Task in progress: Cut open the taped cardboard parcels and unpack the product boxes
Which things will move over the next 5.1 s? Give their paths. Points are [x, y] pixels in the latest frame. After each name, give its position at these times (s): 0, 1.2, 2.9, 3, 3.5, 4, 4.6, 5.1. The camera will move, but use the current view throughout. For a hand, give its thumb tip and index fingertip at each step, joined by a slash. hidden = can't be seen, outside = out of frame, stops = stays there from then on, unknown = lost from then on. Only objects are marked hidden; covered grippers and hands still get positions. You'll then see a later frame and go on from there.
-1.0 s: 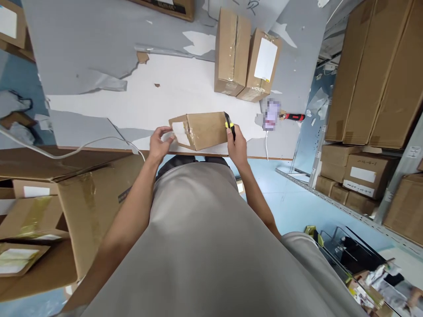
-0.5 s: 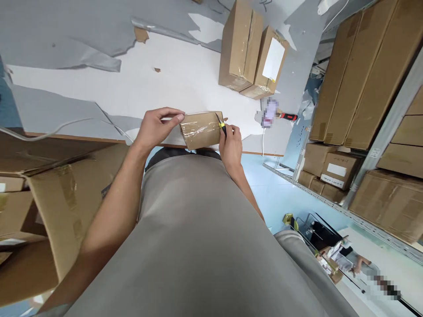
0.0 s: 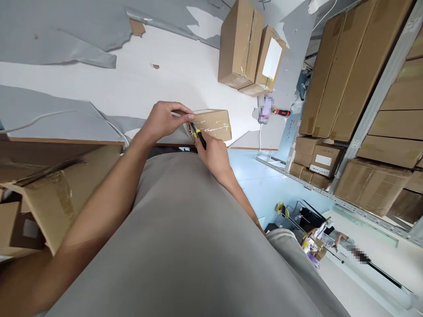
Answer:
yellow and black utility knife: [199, 136] hidden [241, 134] [241, 136] [239, 138] [241, 141] [238, 131] [240, 132]
left hand: [197, 117]/[193, 117] [192, 123]/[194, 121] [206, 132]/[188, 116] [207, 134]/[190, 118] [207, 134]/[187, 116] [212, 133]/[188, 117] [218, 133]/[196, 121] [217, 134]/[193, 120]

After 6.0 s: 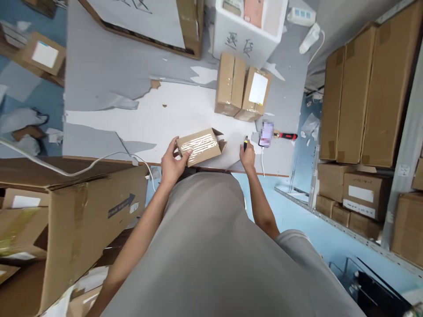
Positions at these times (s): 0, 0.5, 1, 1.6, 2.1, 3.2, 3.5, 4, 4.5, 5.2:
taped cardboard parcel with white label: [200, 147] [208, 141] [200, 136] [201, 139] [199, 150] [199, 142] [200, 140] [199, 142] [200, 144] [197, 148]
yellow and black utility knife: [245, 144] [244, 153] stops
white foam wrapping sheet: hidden hidden hidden hidden [200, 143] [200, 143] [200, 143] [205, 142] [201, 143] [178, 124]
left hand: [194, 150]/[180, 137] [176, 137]/[182, 144] [176, 132]/[176, 133] [184, 132]/[182, 138] [184, 155]/[179, 144] [189, 153]/[188, 139] [186, 146]/[183, 127] [191, 144]/[193, 130] [187, 137]/[190, 133] [179, 133]/[185, 135]
right hand: [242, 145]/[247, 139] [222, 139]/[226, 133] unknown

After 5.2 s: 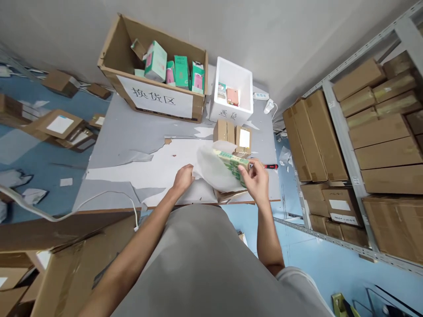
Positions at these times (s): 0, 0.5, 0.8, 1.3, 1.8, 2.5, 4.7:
taped cardboard parcel with white label: [223, 192] [223, 192] [223, 192] [223, 192] [223, 192] [223, 192] [223, 181]
green checkered product box: [233, 165] [219, 161] [199, 160] [196, 163] [185, 146] [194, 146] [230, 94]
white foam wrapping sheet: [213, 169] [178, 157] [165, 181] stops
left hand: [192, 175]/[196, 176] [174, 162]/[169, 139] [176, 162]/[175, 151] [171, 178]/[175, 154] [165, 159]/[167, 156] [180, 179]/[178, 165] [202, 173]/[202, 172]
right hand: [238, 165]/[242, 166] [218, 152]/[227, 155] [182, 149]/[195, 153] [180, 139]/[193, 144] [199, 137]/[208, 130] [182, 145]/[189, 150] [244, 179]/[238, 181]

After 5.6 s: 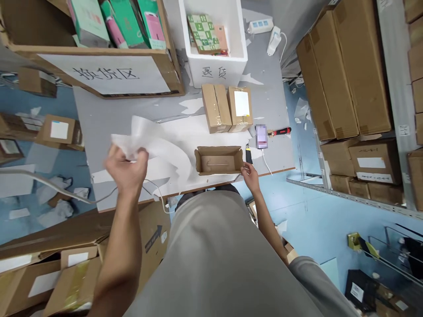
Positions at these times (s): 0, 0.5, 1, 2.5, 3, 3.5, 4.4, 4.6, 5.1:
taped cardboard parcel with white label: [219, 161] [218, 159] [216, 165] [220, 197] [261, 298] hidden hidden hidden hidden
taped cardboard parcel with white label: [240, 108] [240, 108] [240, 108] [240, 108] [240, 108] [240, 108] [249, 115] [251, 116] [211, 165]
white foam wrapping sheet: [153, 145] [217, 173] [204, 182] [209, 182] hidden hidden hidden hidden hidden
left hand: [144, 150]/[139, 157] [215, 168]/[213, 165] [219, 166]/[213, 169] [210, 173]/[207, 175] [264, 270]/[259, 270] [246, 217]/[243, 214] [212, 163]/[210, 163] [209, 161]/[207, 161] [194, 176]/[189, 159]
right hand: [239, 166]/[240, 164] [234, 170]/[236, 157] [218, 172]/[211, 167] [240, 197]/[233, 195] [237, 306]/[236, 297] [241, 203]/[239, 202] unknown

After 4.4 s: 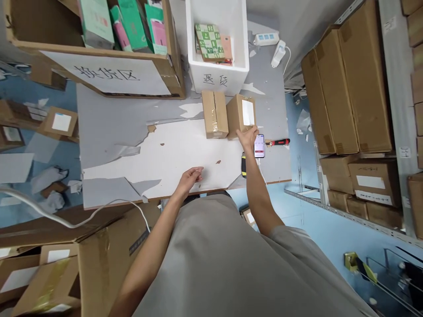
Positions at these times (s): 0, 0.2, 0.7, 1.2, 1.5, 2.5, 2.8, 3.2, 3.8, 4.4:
taped cardboard parcel with white label: [247, 123] [249, 125] [206, 169] [196, 173] [196, 172] [195, 167] [192, 173] [191, 174] [205, 177] [176, 178]
left hand: [204, 170]/[203, 169] [202, 168]/[201, 167] [185, 181]/[183, 163] [179, 191]/[173, 175] [179, 189]/[178, 175] [175, 184]/[175, 179] [169, 176]/[168, 173] [170, 175]/[170, 173] [200, 191]/[205, 181] [157, 178]/[153, 181]

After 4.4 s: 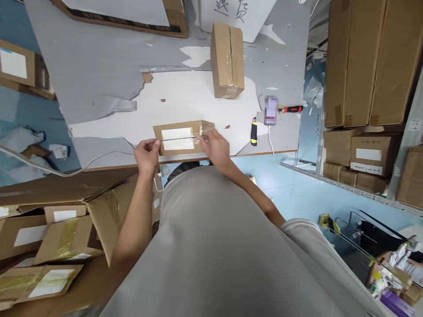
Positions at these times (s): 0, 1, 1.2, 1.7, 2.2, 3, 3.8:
taped cardboard parcel with white label: [184, 138] [199, 144] [197, 138] [198, 128] [198, 128] [198, 128] [190, 131]
plain taped cardboard parcel: [227, 61] [227, 61] [227, 61] [227, 61] [223, 63] [210, 53] [210, 53]
yellow and black utility knife: [254, 132] [254, 132] [254, 132] [254, 132] [254, 132] [252, 127] [183, 132]
left hand: [160, 139]/[156, 143] [180, 152]/[175, 150] [173, 141]/[170, 139] [186, 108]/[173, 94] [222, 89]/[214, 76] [166, 131]/[153, 124] [181, 138]/[180, 131]
right hand: [196, 135]/[200, 140] [221, 148]/[222, 151] [218, 138]/[219, 141] [229, 100]/[233, 98] unknown

